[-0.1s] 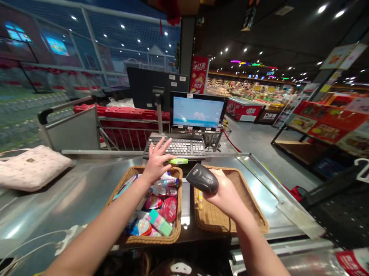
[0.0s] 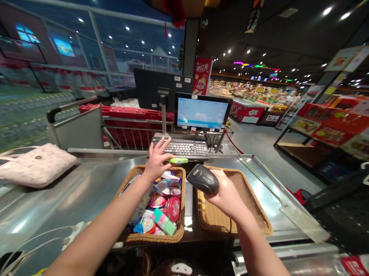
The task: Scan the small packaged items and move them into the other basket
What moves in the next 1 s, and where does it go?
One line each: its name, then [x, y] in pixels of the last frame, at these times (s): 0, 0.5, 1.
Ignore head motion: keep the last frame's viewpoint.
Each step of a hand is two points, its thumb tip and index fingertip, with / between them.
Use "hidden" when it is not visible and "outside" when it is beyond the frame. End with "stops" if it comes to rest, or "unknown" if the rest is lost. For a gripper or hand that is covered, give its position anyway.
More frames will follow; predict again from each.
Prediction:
small green packet: [179, 161] [170, 161] [160, 165]
black barcode scanner: [203, 179] [195, 182] [192, 184]
left hand: [170, 162]/[175, 160] [162, 163]/[167, 161] [155, 168]/[157, 165]
right hand: [209, 192]/[203, 184] [201, 195]/[198, 192] [198, 197]/[193, 193]

